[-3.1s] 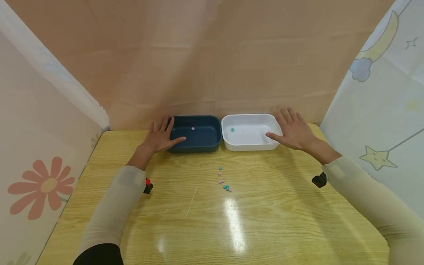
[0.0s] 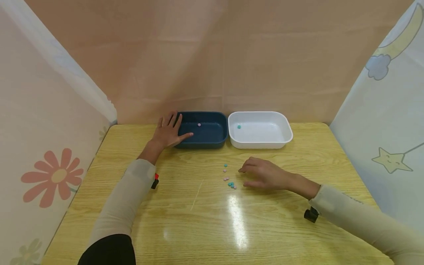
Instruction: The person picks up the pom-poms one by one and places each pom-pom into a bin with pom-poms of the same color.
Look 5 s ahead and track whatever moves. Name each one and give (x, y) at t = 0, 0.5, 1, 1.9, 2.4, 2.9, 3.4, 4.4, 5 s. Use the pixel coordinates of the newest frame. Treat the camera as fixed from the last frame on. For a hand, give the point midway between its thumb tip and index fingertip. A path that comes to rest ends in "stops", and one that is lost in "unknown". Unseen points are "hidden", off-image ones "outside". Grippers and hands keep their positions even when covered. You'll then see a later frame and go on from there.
small pink pom-pom: (235, 188) (235, 188) (235, 188) (235, 188) (236, 186) (237, 182) (237, 178) (235, 168) (232, 159)
right hand: (246, 181) (242, 188) (239, 191) (238, 191) (239, 190) (240, 186) (241, 183) (239, 171) (236, 163)

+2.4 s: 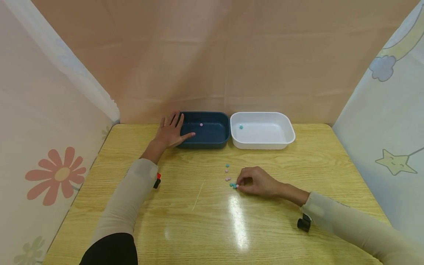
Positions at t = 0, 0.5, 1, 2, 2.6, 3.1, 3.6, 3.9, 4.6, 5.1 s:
small pink pom-pom: (237, 186) (238, 183) (239, 179) (236, 168) (234, 160) (232, 152) (228, 142) (226, 137) (223, 129) (221, 124)
right hand: (241, 190) (242, 186) (243, 183) (240, 172) (238, 163) (236, 154) (231, 145) (230, 139) (226, 131) (224, 126)

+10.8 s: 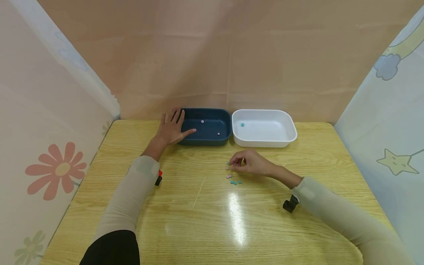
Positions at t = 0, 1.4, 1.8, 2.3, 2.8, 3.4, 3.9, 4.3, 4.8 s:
small pink pom-pom: (227, 177) (228, 177) (229, 177) (230, 175) (232, 170) (232, 165) (232, 159) (231, 151) (230, 140)
right hand: (234, 169) (232, 179) (232, 179) (235, 178) (236, 172) (235, 168) (235, 161) (234, 153) (233, 142)

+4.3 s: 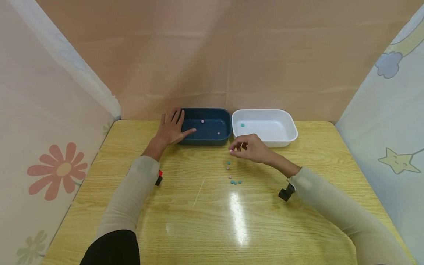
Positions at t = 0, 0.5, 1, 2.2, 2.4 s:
small pink pom-pom: (231, 151) (230, 140) (227, 131) (226, 117) (226, 116)
right hand: (233, 153) (232, 142) (230, 132) (229, 117) (229, 116)

